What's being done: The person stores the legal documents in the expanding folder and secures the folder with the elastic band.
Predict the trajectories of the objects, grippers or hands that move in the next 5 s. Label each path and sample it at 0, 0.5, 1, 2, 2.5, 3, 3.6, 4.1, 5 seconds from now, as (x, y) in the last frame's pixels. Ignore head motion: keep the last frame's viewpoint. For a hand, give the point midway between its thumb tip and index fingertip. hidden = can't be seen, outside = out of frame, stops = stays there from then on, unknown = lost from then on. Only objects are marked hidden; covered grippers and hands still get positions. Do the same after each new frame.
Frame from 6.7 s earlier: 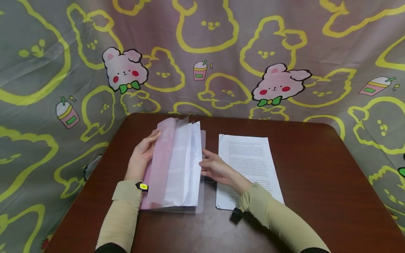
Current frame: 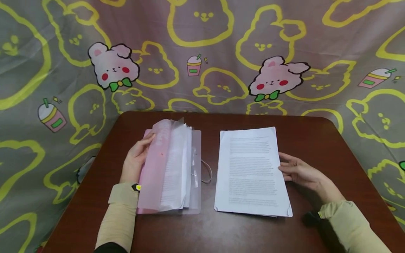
stack of printed white documents: hidden hidden (245, 163) (225, 166) (218, 168) (216, 168) (212, 167) stops

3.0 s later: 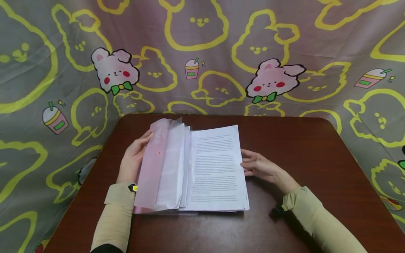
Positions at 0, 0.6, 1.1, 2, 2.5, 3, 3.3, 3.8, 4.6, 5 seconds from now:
stack of printed white documents: (213, 169) (210, 168) (209, 168) (207, 169) (207, 169) (206, 170) (206, 170) (204, 171) (200, 172) (197, 172)
right hand: (237, 157) (234, 156) (231, 156) (229, 158) (228, 158) (228, 159) (227, 159) (224, 160) (216, 160) (211, 160)

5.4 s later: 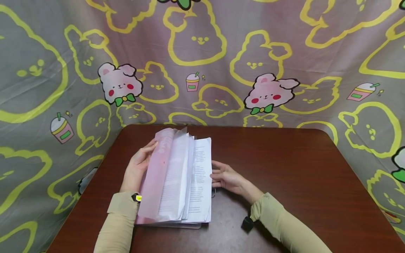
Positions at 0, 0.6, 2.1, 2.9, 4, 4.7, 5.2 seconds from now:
left hand: (156, 141) (157, 141) (159, 141) (160, 142) (161, 141) (162, 144) (163, 145)
right hand: (208, 169) (203, 169) (195, 170) (193, 174) (194, 172) (207, 171) (217, 171)

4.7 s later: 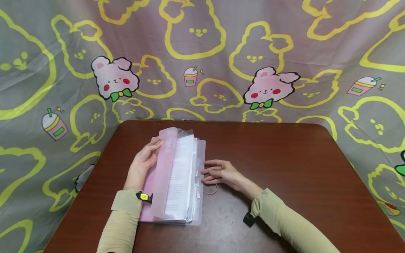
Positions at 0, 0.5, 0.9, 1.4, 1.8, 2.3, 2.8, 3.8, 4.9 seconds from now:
left hand: (159, 140) (161, 142) (164, 142) (169, 143) (177, 140) (183, 138) (186, 144) (169, 164) (160, 170)
right hand: (206, 168) (216, 168) (219, 170) (220, 174) (217, 179) (215, 182) (214, 184) (212, 182) (209, 181)

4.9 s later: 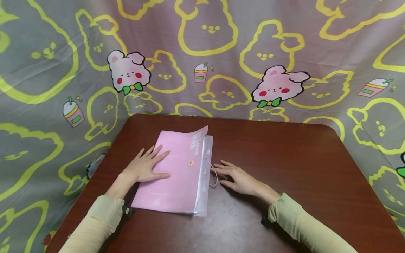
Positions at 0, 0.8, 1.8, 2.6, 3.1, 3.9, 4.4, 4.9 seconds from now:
left hand: (168, 163) (168, 165) (175, 169) stops
right hand: (215, 176) (211, 163) (208, 159) (200, 164) (197, 167) (195, 170) (194, 171) (192, 171)

